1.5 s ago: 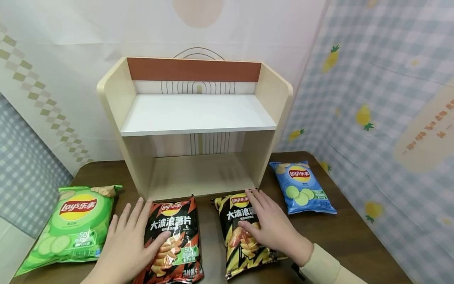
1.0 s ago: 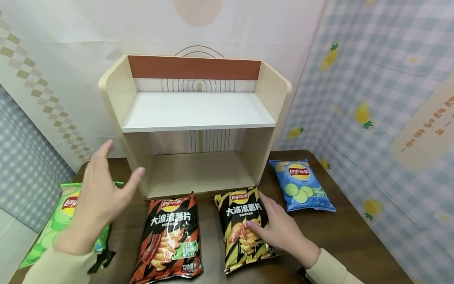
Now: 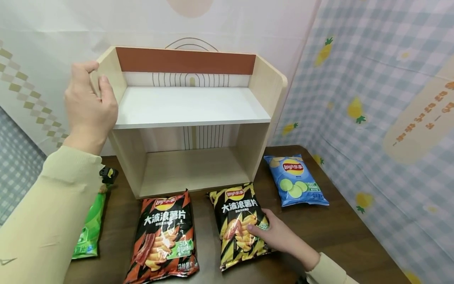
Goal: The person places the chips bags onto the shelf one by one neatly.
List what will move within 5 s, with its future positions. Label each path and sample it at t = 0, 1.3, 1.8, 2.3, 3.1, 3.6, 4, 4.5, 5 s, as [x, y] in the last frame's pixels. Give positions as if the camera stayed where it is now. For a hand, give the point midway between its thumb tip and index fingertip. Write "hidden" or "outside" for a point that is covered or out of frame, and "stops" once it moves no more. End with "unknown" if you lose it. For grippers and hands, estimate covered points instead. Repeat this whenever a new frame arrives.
black and yellow chips bag: [240, 225] [233, 204] [229, 184] [229, 185] [231, 185] [229, 178] [228, 173] [226, 164] [225, 164]
right hand: [257, 215] [245, 197] [241, 181] [246, 181] [219, 204] unknown

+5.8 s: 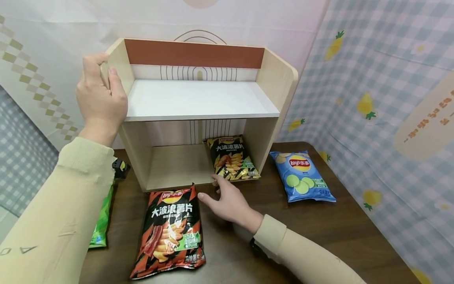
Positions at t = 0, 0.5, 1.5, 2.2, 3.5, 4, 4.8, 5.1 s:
black and red chips bag: [171, 230] [171, 230] [171, 230] [182, 226] [187, 225] [187, 225] [185, 224] [183, 222]
right hand: [208, 183] [196, 200] [188, 208] [201, 205] [208, 222] [204, 223] [203, 220] [200, 220]

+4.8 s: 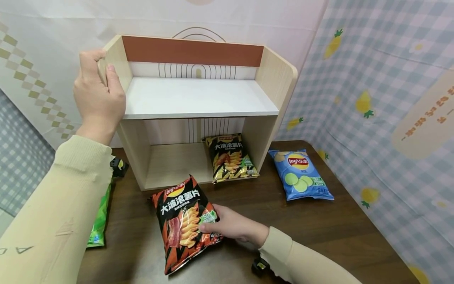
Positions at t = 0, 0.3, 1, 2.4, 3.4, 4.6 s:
black and red chips bag: [184, 222] [182, 220] [173, 188] [174, 180] [172, 167] [172, 163]
right hand: [201, 218] [199, 217] [188, 190] [188, 197] [185, 184] [187, 188]

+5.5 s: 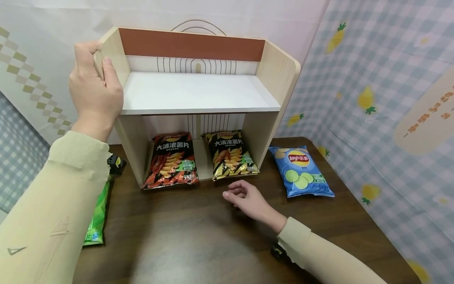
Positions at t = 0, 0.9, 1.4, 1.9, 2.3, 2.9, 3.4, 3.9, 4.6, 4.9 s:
blue Lay's chips bag: [301, 171] [301, 171] [301, 171] [299, 171] [297, 170] [290, 180] stops
right hand: [229, 190] [284, 167] [300, 162] [307, 164] [308, 170] [300, 178] [309, 181] [308, 182] [306, 184] [305, 184]

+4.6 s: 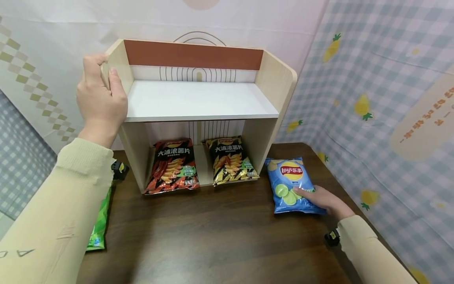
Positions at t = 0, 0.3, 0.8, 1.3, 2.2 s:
blue Lay's chips bag: [292, 185] [292, 185] [292, 186] [292, 182] [319, 154]
right hand: [305, 190] [304, 190] [305, 190] [305, 180] [328, 163]

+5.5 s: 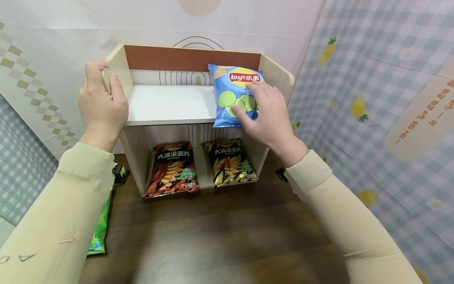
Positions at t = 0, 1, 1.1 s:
right hand: [240, 98] [235, 105] [234, 105]

